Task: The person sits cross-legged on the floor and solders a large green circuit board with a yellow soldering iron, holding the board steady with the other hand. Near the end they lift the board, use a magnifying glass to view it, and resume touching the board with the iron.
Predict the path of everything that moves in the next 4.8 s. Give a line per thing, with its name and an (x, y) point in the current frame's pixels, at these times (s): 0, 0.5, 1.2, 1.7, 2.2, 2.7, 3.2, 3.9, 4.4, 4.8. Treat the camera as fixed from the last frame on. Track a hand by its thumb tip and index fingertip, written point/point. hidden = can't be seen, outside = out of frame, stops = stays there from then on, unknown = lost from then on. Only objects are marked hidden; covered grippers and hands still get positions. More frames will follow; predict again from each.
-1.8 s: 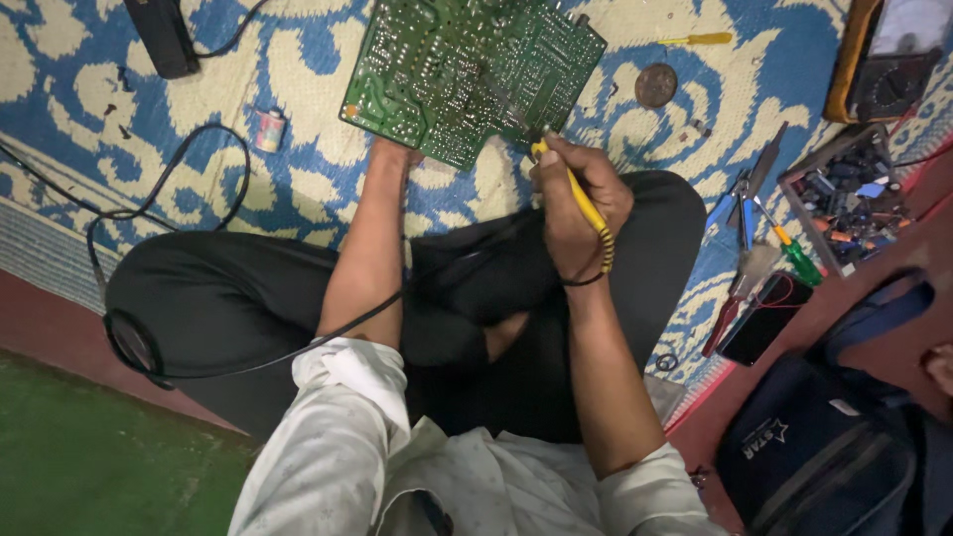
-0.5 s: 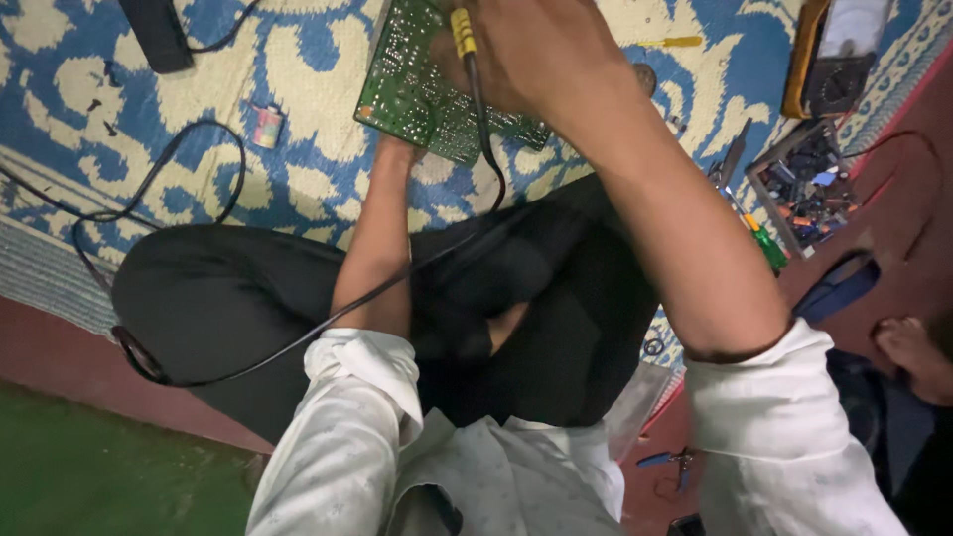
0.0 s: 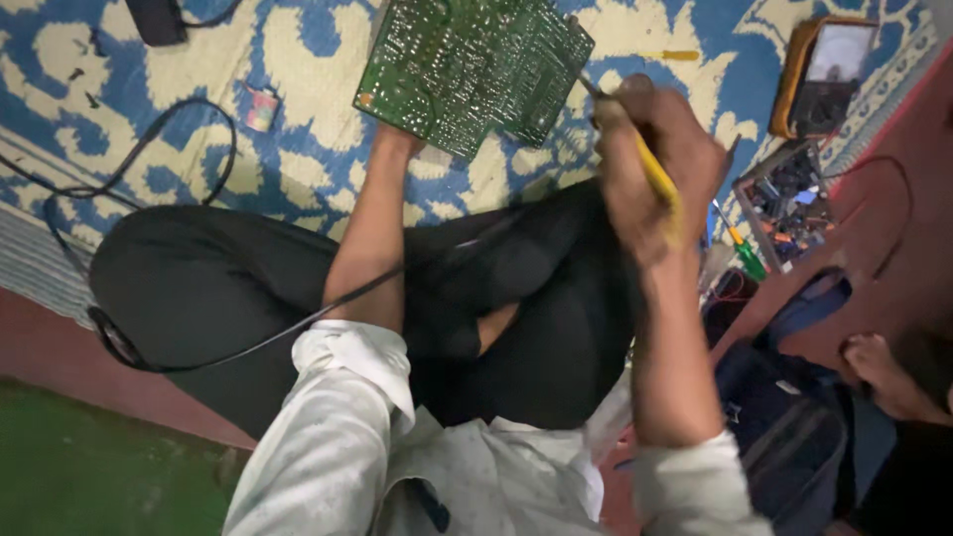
green circuit board: (469, 60) (471, 66) (472, 70) (470, 73) (469, 75) (469, 76) (469, 80) stops
yellow soldering iron: (628, 131) (581, 149) (574, 148) (569, 155) (569, 156) (579, 162) (558, 175) (568, 177) stops
left hand: (422, 36)/(442, 9) (422, 54)/(441, 35) (419, 58)/(437, 46) (419, 61)/(437, 45) (420, 63)/(438, 49) (403, 64)/(433, 53) (421, 64)/(443, 43) (407, 66)/(439, 57) (405, 68)/(437, 56) (404, 68)/(436, 64)
right hand: (607, 108)/(609, 113) (593, 146)/(584, 145) (580, 151)/(576, 138) (576, 157)/(572, 145) (580, 154)/(571, 151) (599, 155)/(585, 157) (584, 163)/(570, 176) (586, 170)/(572, 174) stops

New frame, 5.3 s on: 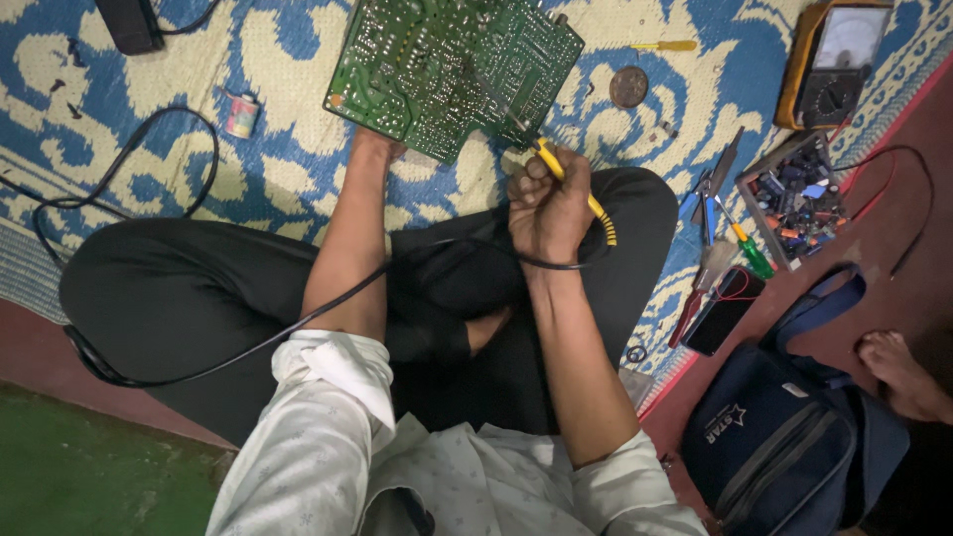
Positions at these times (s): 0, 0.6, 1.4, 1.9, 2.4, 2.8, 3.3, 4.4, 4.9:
yellow soldering iron: (551, 159) (559, 135) (566, 145) (561, 146) (559, 142) (564, 141) (573, 148) (554, 143) (534, 152)
left hand: (389, 47)/(418, 42) (382, 44)/(415, 36) (387, 38)/(418, 20) (382, 42)/(408, 31) (381, 42)/(409, 36) (379, 37)/(413, 27) stops
right hand: (570, 151)/(553, 151) (586, 124)/(567, 126) (589, 134)/(563, 140) (583, 133)/(563, 141) (580, 130)/(563, 134) (584, 129)/(574, 140) (596, 137)/(573, 144) (579, 129)/(569, 146) (544, 147)/(544, 170)

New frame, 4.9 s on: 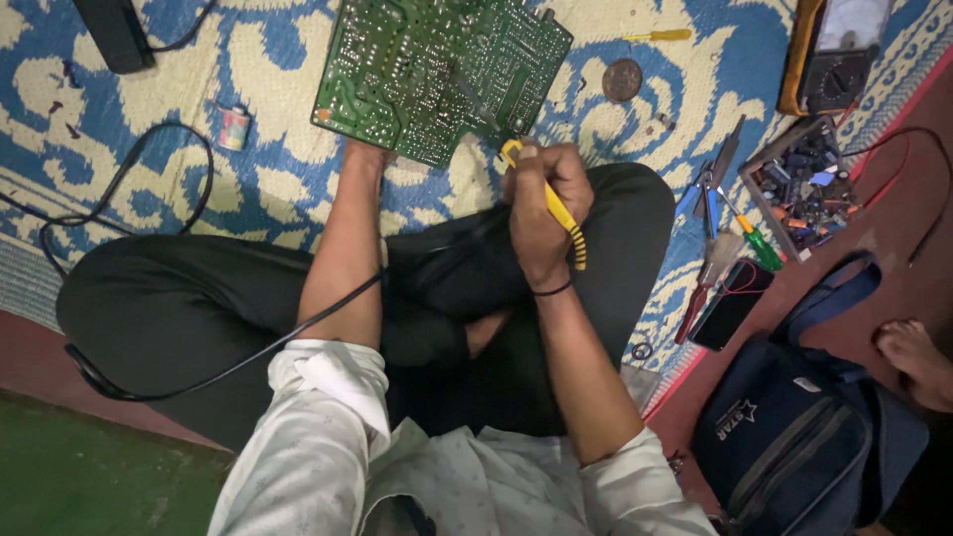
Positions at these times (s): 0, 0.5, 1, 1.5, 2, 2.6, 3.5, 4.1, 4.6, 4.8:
yellow soldering iron: (517, 156) (504, 158) (498, 160) (503, 157) (511, 157) (534, 151) (552, 146) (550, 146) (529, 153) (531, 150)
left hand: (377, 50)/(404, 34) (376, 52)/(400, 37) (368, 50)/(401, 35) (367, 51)/(399, 38) (367, 52)/(400, 39) (365, 50)/(397, 35) (358, 47)/(397, 36) (362, 52)/(404, 45) (356, 50)/(397, 43) (367, 50)/(401, 42)
right hand: (527, 152)/(528, 174) (509, 156)/(510, 164) (497, 160)/(503, 152) (509, 159)/(510, 152) (520, 156)/(519, 162) (555, 141)/(553, 155) (568, 129)/(555, 148) (569, 129)/(558, 148) (549, 131)/(539, 153) (555, 134)/(538, 151)

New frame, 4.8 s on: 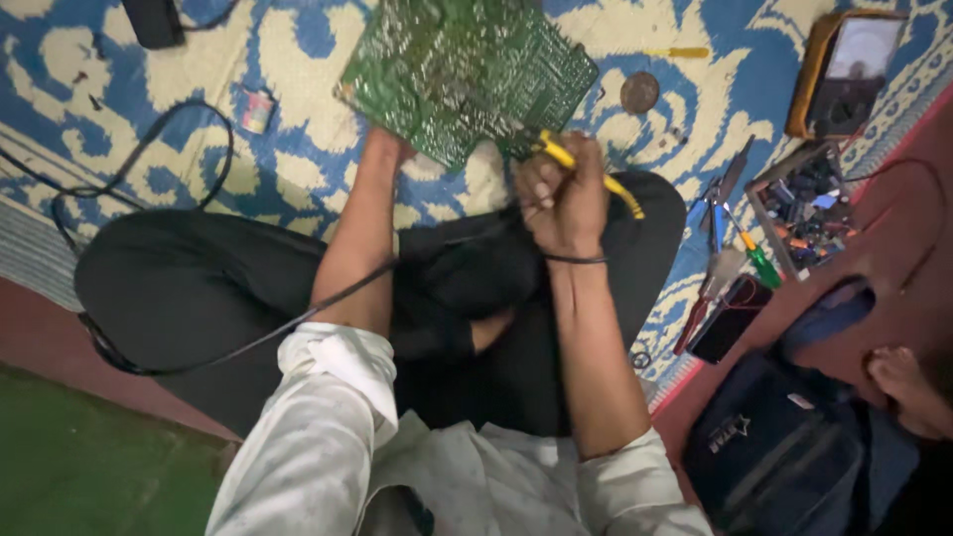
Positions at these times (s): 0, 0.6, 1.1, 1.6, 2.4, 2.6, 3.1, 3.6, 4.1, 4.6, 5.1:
yellow soldering iron: (555, 150) (570, 158) (567, 155) (572, 155) (562, 156) (562, 155) (530, 161) (525, 162) (532, 165) (530, 162) (523, 160)
right hand: (580, 136)/(562, 152) (593, 153)/(579, 156) (586, 148)/(571, 150) (592, 144)/(576, 155) (589, 149)/(571, 153) (591, 149)/(577, 158) (540, 161)/(539, 174) stops

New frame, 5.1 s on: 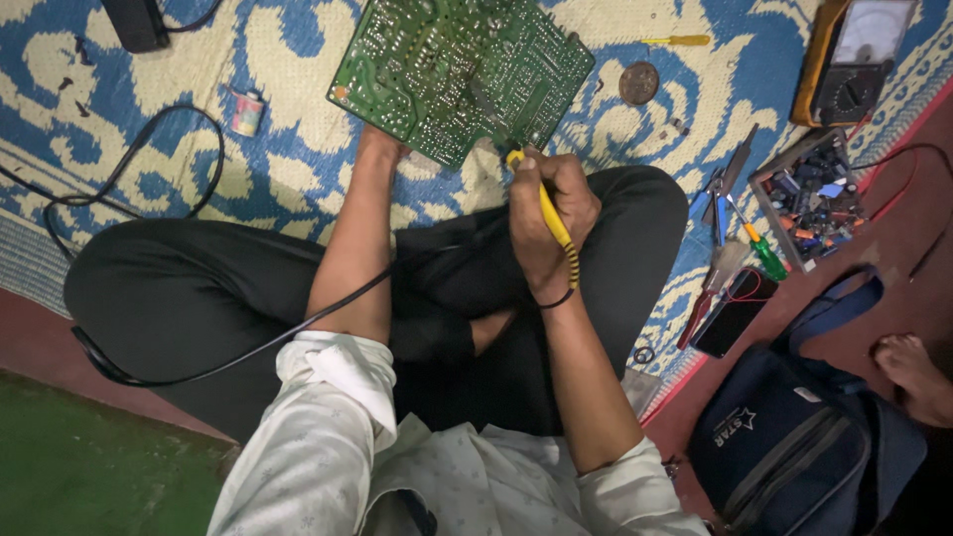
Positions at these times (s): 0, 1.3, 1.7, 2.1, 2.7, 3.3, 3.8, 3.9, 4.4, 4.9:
yellow soldering iron: (520, 164) (503, 168) (572, 167) (657, 143) (709, 138) (709, 137) (578, 139) (573, 139) (560, 140) (547, 148)
right hand: (531, 160)/(531, 174) (510, 167)/(515, 164) (584, 165)/(584, 172) (652, 137)/(659, 120) (715, 123)/(712, 135) (719, 127)/(714, 131) (586, 134)/(585, 131) (582, 137)/(580, 132) (567, 140)/(563, 128) (551, 149)/(555, 140)

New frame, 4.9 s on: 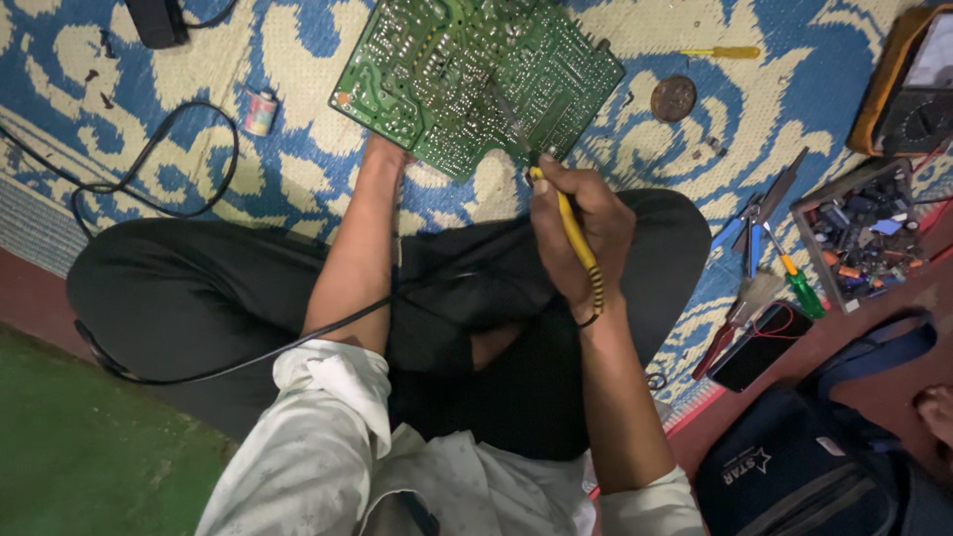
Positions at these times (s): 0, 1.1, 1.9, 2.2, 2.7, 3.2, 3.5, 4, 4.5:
yellow soldering iron: (541, 180) (542, 181) (540, 185) (526, 190) stops
left hand: (412, 56)/(434, 43) (410, 50)/(436, 41) (413, 53)/(435, 43) (416, 56)/(436, 44) (411, 49)/(436, 36) (407, 45)/(437, 36) (406, 50)/(435, 42) (407, 46)/(435, 33) (436, 63)/(440, 35)
right hand: (544, 182)/(549, 172) (540, 187)/(546, 170) (541, 189)/(548, 184) (523, 195)/(536, 184) (525, 198)/(533, 181) (520, 197)/(529, 184) (518, 196)/(526, 184) (530, 194)/(537, 177) (530, 192)/(535, 175)

